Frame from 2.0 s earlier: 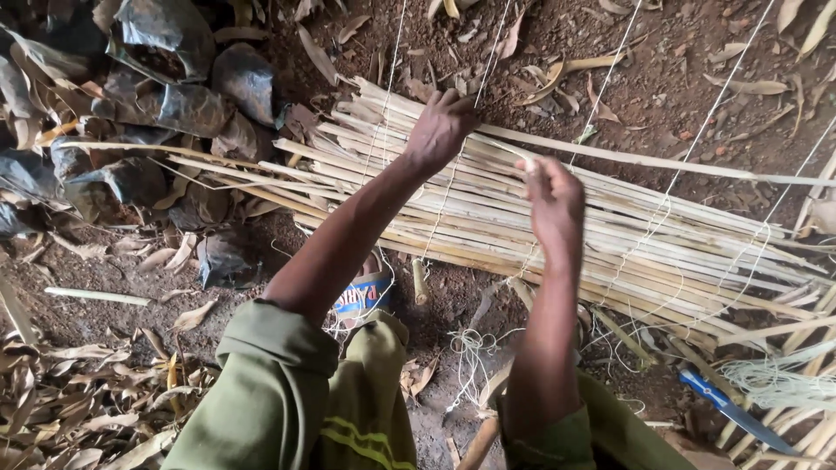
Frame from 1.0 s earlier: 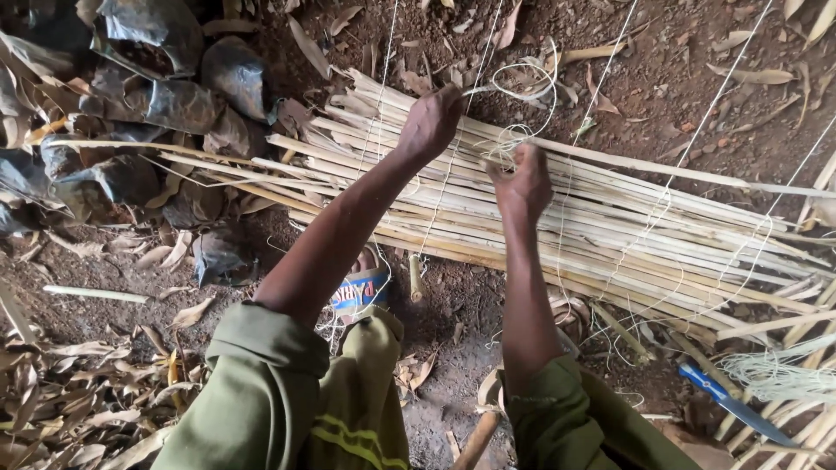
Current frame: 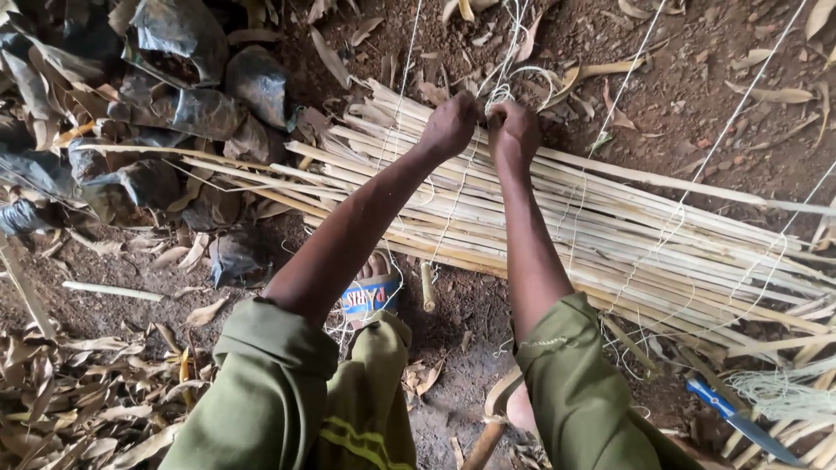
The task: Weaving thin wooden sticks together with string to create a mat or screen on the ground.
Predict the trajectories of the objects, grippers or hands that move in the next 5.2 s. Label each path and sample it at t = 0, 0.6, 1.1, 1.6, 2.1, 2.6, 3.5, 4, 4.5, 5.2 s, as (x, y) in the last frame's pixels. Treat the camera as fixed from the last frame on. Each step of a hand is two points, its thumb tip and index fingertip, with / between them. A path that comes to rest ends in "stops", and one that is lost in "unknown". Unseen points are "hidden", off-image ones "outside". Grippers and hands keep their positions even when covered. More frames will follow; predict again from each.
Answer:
white binding string: (504, 86) (499, 85) (502, 80) (521, 97) (466, 187) (443, 277) (453, 232) (436, 260) (474, 218) (464, 233)
left hand: (485, 105)/(482, 113) (473, 93)/(473, 116) (478, 102)/(466, 117) (473, 101)/(461, 113) (471, 100)/(459, 114) (472, 102)/(458, 114) (474, 102)/(462, 117) (466, 112)/(469, 124) (475, 103)/(468, 129) (473, 106)/(463, 125)
right hand: (491, 112)/(489, 111) (495, 109)/(486, 111) (485, 103)/(490, 102) (541, 119)/(542, 110) (470, 273)/(467, 284) (435, 436)/(428, 424) (474, 194)/(465, 189) (431, 290)/(426, 296) (492, 173)/(498, 172) (485, 158)/(472, 147)

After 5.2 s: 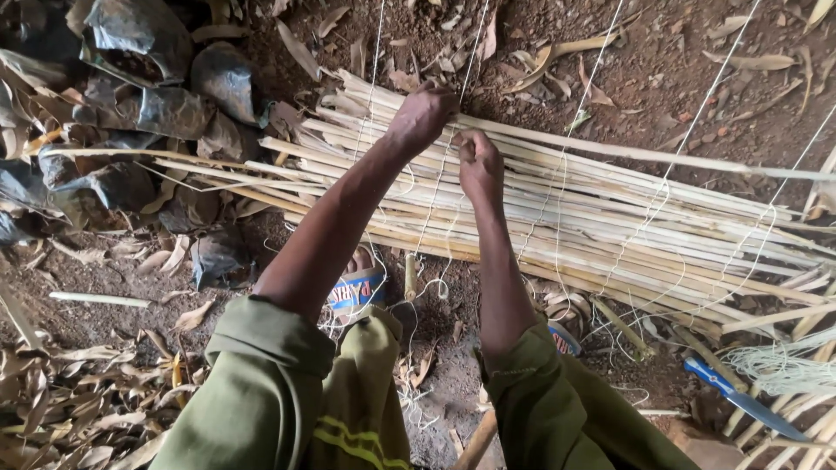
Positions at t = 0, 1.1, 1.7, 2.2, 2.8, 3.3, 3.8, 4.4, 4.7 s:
white binding string: (560, 228) (560, 228) (557, 219) (571, 220) (597, 155) (573, 134) (569, 132) (573, 131) (575, 130)
long thin wooden stick: (585, 146) (582, 148) (578, 148) (582, 151) (578, 156) (571, 163) (560, 158) (563, 158) (565, 153)
left hand: (454, 102)/(446, 122) (450, 127)/(458, 129) (437, 123)/(450, 115) (455, 129)/(468, 129) (552, 166)/(557, 153) (551, 152)/(552, 156) stops
right hand: (469, 153)/(455, 143) (587, 204)/(586, 206) (550, 205)/(554, 204) (574, 228)/(566, 216) (633, 166)/(621, 155) (585, 137)/(581, 132) (557, 148)/(553, 146) (554, 141)/(557, 145) (568, 141)/(565, 141)

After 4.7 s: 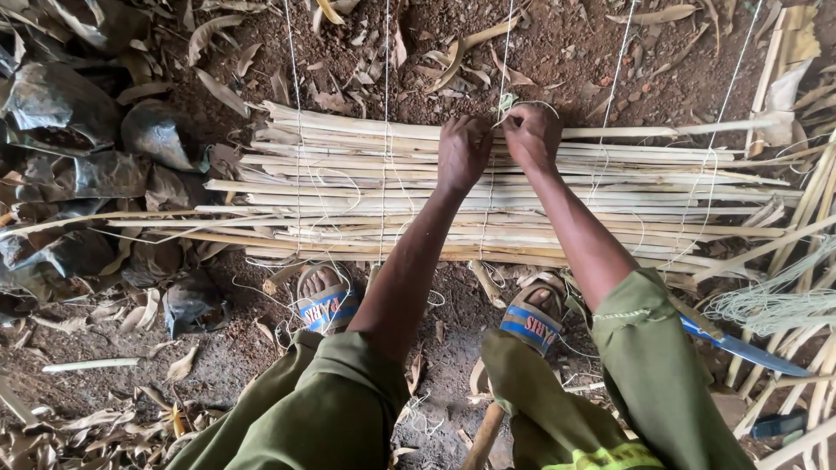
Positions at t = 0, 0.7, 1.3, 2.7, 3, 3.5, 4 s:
white binding string: (507, 107) (533, 177) (509, 215) (505, 185) (508, 181) (526, 186) (526, 186)
white binding string: (601, 172) (601, 172) (601, 172) (601, 172) (601, 172) (601, 172) (587, 196)
long thin wooden stick: (499, 132) (506, 136) (509, 133) (512, 136) (512, 133) (539, 136) (531, 137)
left hand: (495, 134)/(492, 133) (490, 130)/(486, 131) (492, 136)/(492, 129) (490, 130)/(496, 126) (491, 131)/(495, 125) (518, 134)/(536, 130) (584, 128)/(595, 141)
right hand: (506, 120)/(504, 120) (559, 214)/(547, 207) (525, 286)/(509, 267) (512, 178)/(501, 172) (513, 181)/(506, 178) (523, 207)/(527, 224) (587, 196)/(589, 198)

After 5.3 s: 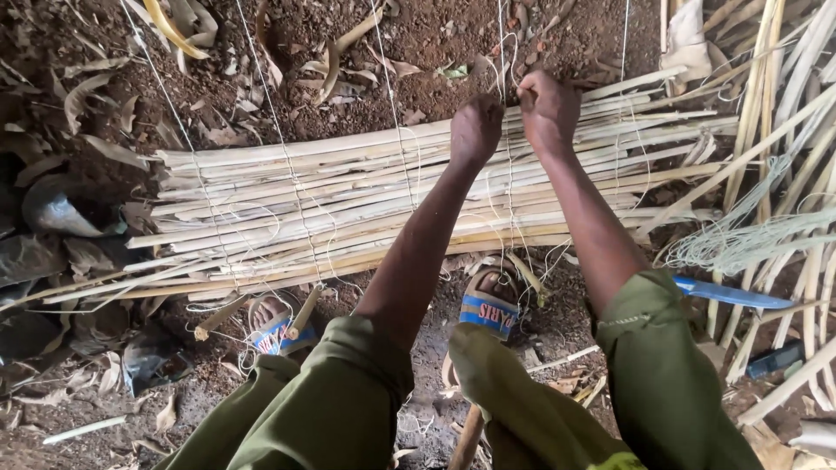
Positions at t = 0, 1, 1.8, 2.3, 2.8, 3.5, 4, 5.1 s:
white binding string: (506, 78) (510, 81) (505, 203) (536, 204) (510, 162) (512, 181) (512, 183) (566, 250)
white binding string: (640, 150) (640, 150) (640, 150) (640, 150) (640, 150) (640, 150) (640, 150) (665, 107)
left hand: (488, 107)/(497, 125) (491, 113)/(492, 128) (490, 104)/(495, 121) (493, 105)/(493, 125) (494, 106)/(499, 121) (482, 114)/(492, 129) (482, 113)/(490, 128) (613, 105)/(612, 108)
right hand: (527, 85)/(524, 86) (533, 85)/(530, 83) (626, 393)/(614, 390) (541, 150)/(546, 158) (523, 123)/(518, 129) (526, 177)/(518, 174) (531, 187)/(522, 174) (678, 114)/(672, 106)

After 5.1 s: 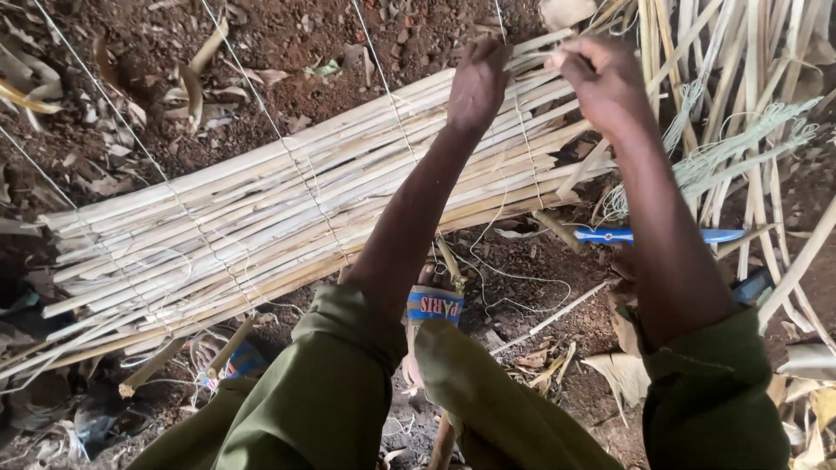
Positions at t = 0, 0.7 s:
white binding string: (538, 59) (505, 21)
right hand: (554, 63)/(548, 56) (526, 9)/(527, 17)

